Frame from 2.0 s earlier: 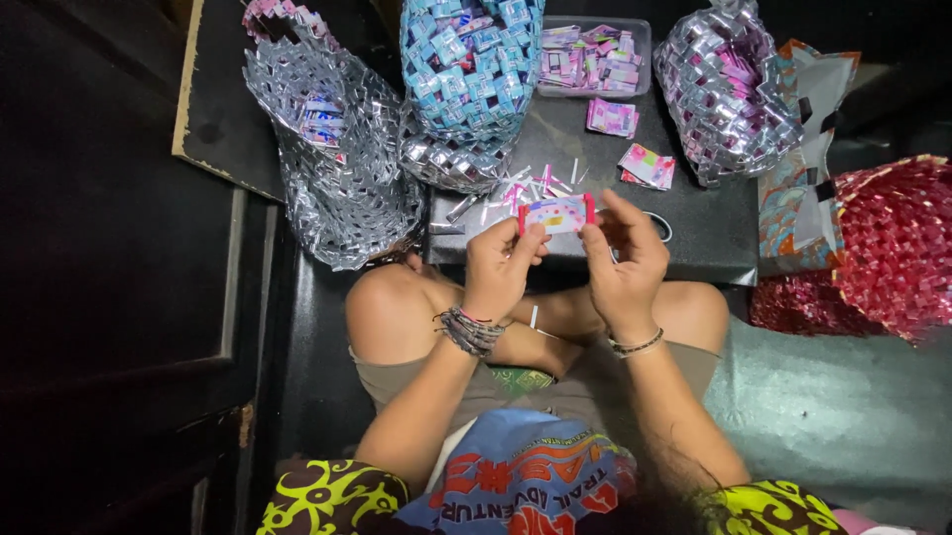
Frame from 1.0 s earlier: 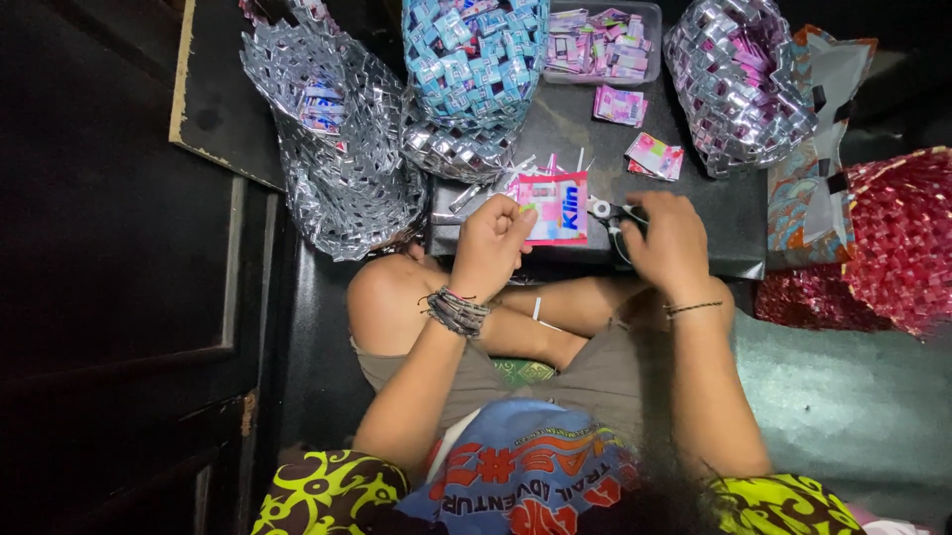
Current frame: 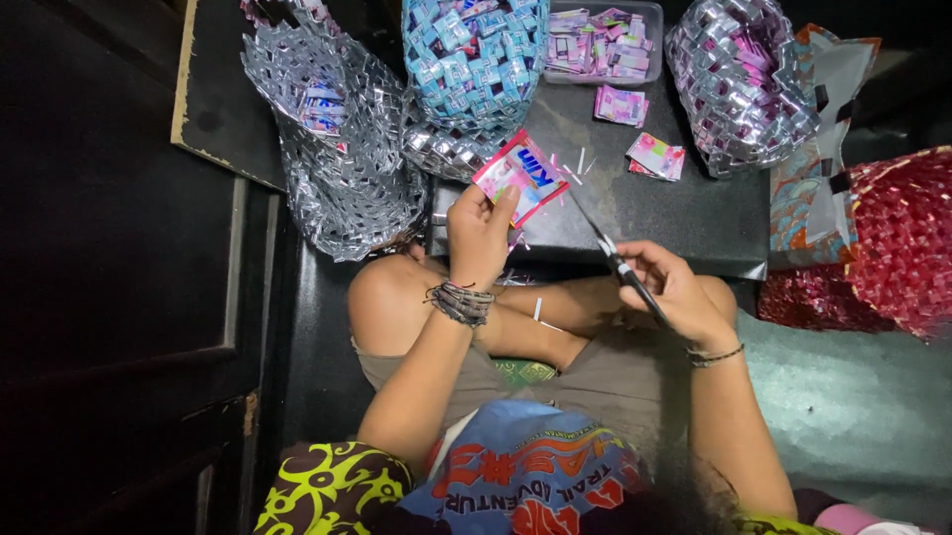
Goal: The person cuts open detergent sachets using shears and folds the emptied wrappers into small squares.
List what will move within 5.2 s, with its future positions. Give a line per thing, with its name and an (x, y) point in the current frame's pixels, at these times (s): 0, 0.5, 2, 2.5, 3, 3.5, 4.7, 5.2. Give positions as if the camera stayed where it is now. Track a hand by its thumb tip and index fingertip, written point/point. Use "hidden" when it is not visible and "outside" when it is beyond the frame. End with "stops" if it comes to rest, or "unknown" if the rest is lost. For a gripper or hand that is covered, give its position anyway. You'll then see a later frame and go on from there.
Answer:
black and white handled shears: (611, 253) (589, 268) (589, 265) (589, 265) (592, 263) (592, 263) (592, 261) (598, 255)
pink detergent sachet: (521, 178) (531, 184) (537, 193) (539, 193) (549, 196) (555, 201) (561, 204) (563, 202)
left hand: (513, 189)/(512, 191) (521, 198)/(520, 200) (522, 198)/(519, 196) (519, 192)/(518, 195) (530, 194)/(528, 198) (534, 197)/(534, 201) (544, 201)/(542, 203) (550, 194)/(550, 193)
right hand: (619, 295)/(615, 252) (582, 296)/(584, 252) (585, 295)/(588, 253) (584, 291)/(587, 254) (585, 289)/(587, 252) (583, 287)/(586, 250) (585, 282)/(591, 248) (587, 279)/(598, 246)

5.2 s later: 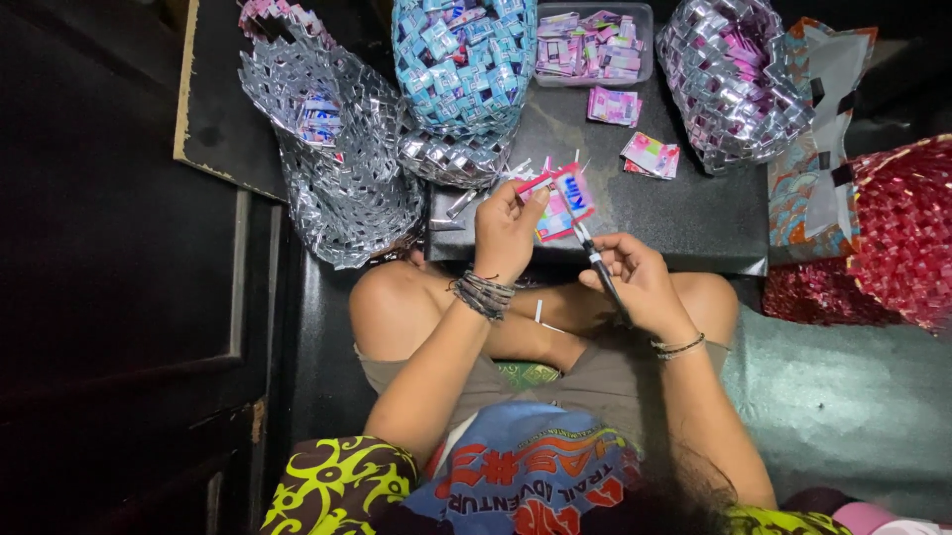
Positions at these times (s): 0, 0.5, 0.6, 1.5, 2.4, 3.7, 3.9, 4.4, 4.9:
black and white handled shears: (592, 254) (622, 203) (616, 204) (610, 208) stops
pink detergent sachet: (555, 202) (511, 195) (514, 194) (535, 234) (539, 238) (546, 241) (536, 235) (545, 237) (536, 238)
left hand: (542, 195)/(542, 194) (494, 182)/(502, 187) (500, 185)/(507, 189) (535, 222)/(519, 245) (516, 239)/(542, 234) (555, 267)/(569, 248) (519, 235)/(546, 222) (553, 254)/(566, 236) (548, 253)/(555, 248)
right hand: (583, 278)/(592, 244) (626, 242)/(641, 213) (625, 240)/(636, 217) (531, 254)/(527, 258) (595, 225)/(535, 227) (606, 231)/(534, 233) (586, 249)/(519, 235) (558, 255)/(548, 263) (533, 267)/(518, 247)

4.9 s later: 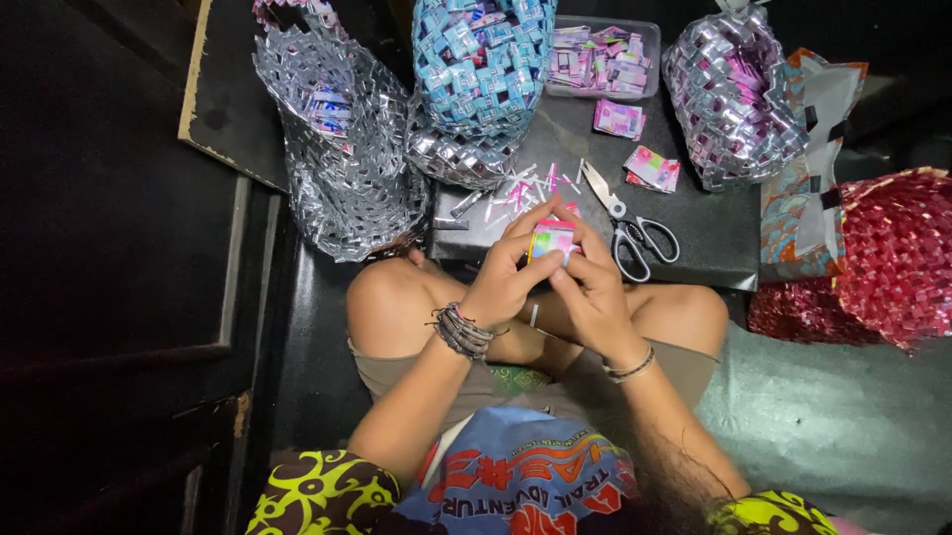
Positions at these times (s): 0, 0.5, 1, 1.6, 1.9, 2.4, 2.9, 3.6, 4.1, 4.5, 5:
black and white handled shears: (623, 217) (623, 217) (623, 217) (618, 218) (623, 221) (609, 271) (601, 271) (622, 231) (618, 219) stops
left hand: (563, 257)/(569, 253) (560, 249)/(573, 227) (563, 236)/(567, 270) (558, 233)/(551, 273) (557, 235)/(549, 274) (555, 247)/(553, 276) (551, 257)/(562, 275) (549, 248)/(555, 271) (557, 250)/(573, 229) (571, 282)/(579, 250) (554, 238)/(574, 231)
right hand: (548, 270)/(533, 249) (557, 259)/(553, 264) (560, 271)/(558, 278) (630, 256)/(642, 217) (637, 257)/(648, 217) (618, 325)/(610, 266) (610, 319)/(604, 268) (620, 270)/(639, 229) (597, 259)/(596, 227) (651, 230)/(542, 227) (594, 265)/(548, 267)

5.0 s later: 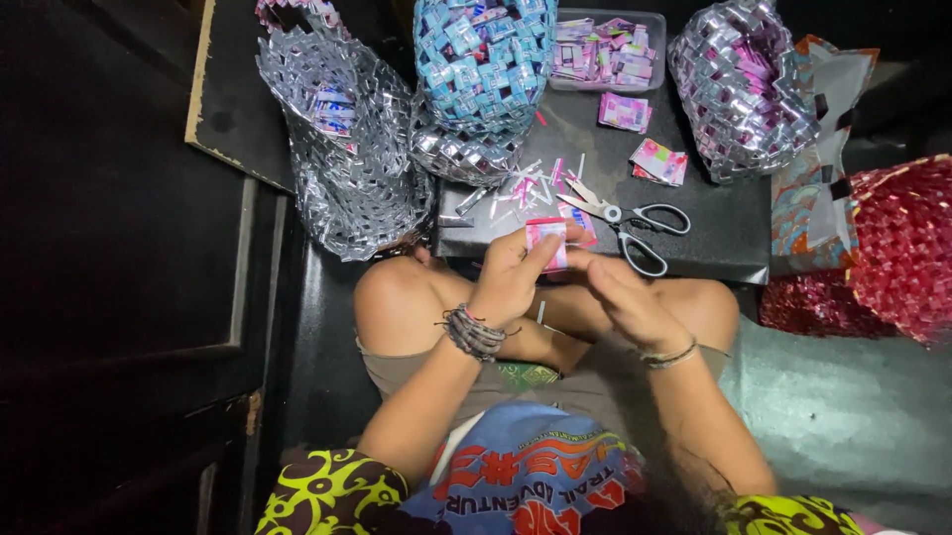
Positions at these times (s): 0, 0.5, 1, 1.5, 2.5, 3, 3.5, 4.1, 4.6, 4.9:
black and white handled shears: (620, 217) (621, 219) (618, 253) (605, 267) (611, 264) (617, 212) stops
pink detergent sachet: (546, 242) (536, 229) (540, 235) (541, 240) (542, 241) (532, 233) (566, 244) (575, 138) (567, 135) (575, 138)
left hand: (558, 238)/(578, 232) (544, 235)/(552, 266) (545, 239)/(546, 276) (547, 247)/(554, 272) (547, 246)/(553, 271) (545, 237)/(557, 255) (577, 267)/(593, 247) (484, 219)/(510, 221) (483, 225)/(507, 228) (489, 231)/(512, 234)
right hand: (599, 266)/(553, 268) (648, 259)/(650, 209) (623, 290)/(620, 239) (619, 319)/(607, 262) (620, 303)/(615, 261) (625, 254)/(628, 228) (562, 262)/(564, 270) (592, 149)/(591, 141) (593, 154)/(579, 145) (571, 256)/(573, 222)

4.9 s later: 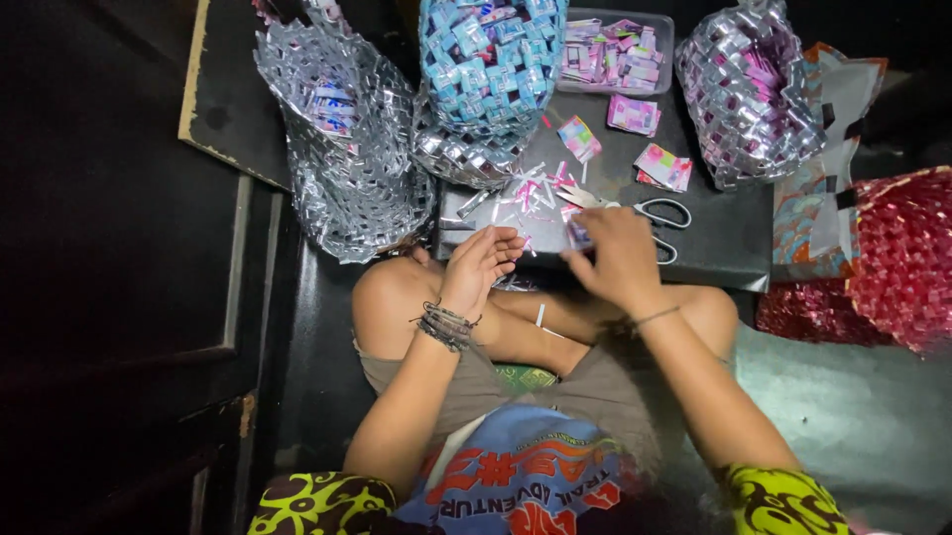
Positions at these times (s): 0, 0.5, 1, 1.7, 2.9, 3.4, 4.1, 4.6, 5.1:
black and white handled shears: (619, 211) (619, 211) (619, 211) (619, 211) (619, 211) (619, 211) (615, 209) (622, 212) (611, 263)
pink sachet piece with Klin logo: (579, 232) (587, 245) (554, 261) (547, 251) (561, 249) (554, 242) (533, 246) stops
left hand: (488, 228)/(511, 231) (539, 254)/(541, 236) (547, 245)/(535, 265) (542, 247)/(526, 275) (521, 246)/(553, 215) (541, 246)/(563, 223) (545, 239)/(532, 266) (557, 252)/(532, 271) (552, 243)/(535, 261)
right hand: (571, 255)/(573, 220) (603, 240)/(603, 226) (546, 279)/(555, 258) (553, 257)/(560, 245) (576, 275)/(542, 248) (588, 260)/(539, 253) (631, 239)/(631, 214) (637, 248)/(648, 205) (615, 304)/(603, 247)

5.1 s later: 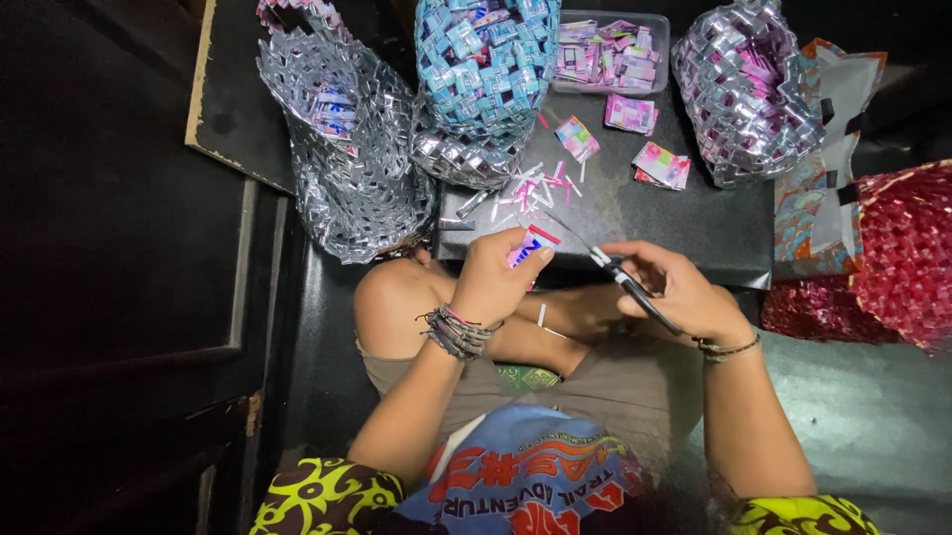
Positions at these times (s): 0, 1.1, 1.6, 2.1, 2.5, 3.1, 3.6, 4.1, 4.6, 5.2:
black and white handled shears: (611, 267) (599, 277) (600, 278) (600, 278) (618, 246) (614, 227) (614, 227) (614, 227) (613, 220) (617, 270)
left hand: (551, 248)/(534, 267) (549, 255)/(534, 275) (550, 256)/(534, 275) (550, 253)/(537, 274) (548, 247)/(537, 263) (557, 260)/(563, 231) (547, 262)/(559, 246) (540, 231)/(541, 247) (553, 241)/(553, 262) (558, 250)/(552, 269)
right hand: (616, 308)/(604, 251) (606, 321)/(591, 275) (604, 318)/(594, 275) (603, 321)/(596, 276) (617, 282)/(627, 238) (578, 257)/(567, 232) (598, 255)/(545, 262) (611, 257)/(610, 230) (639, 266)/(638, 218) (618, 312)/(607, 262)

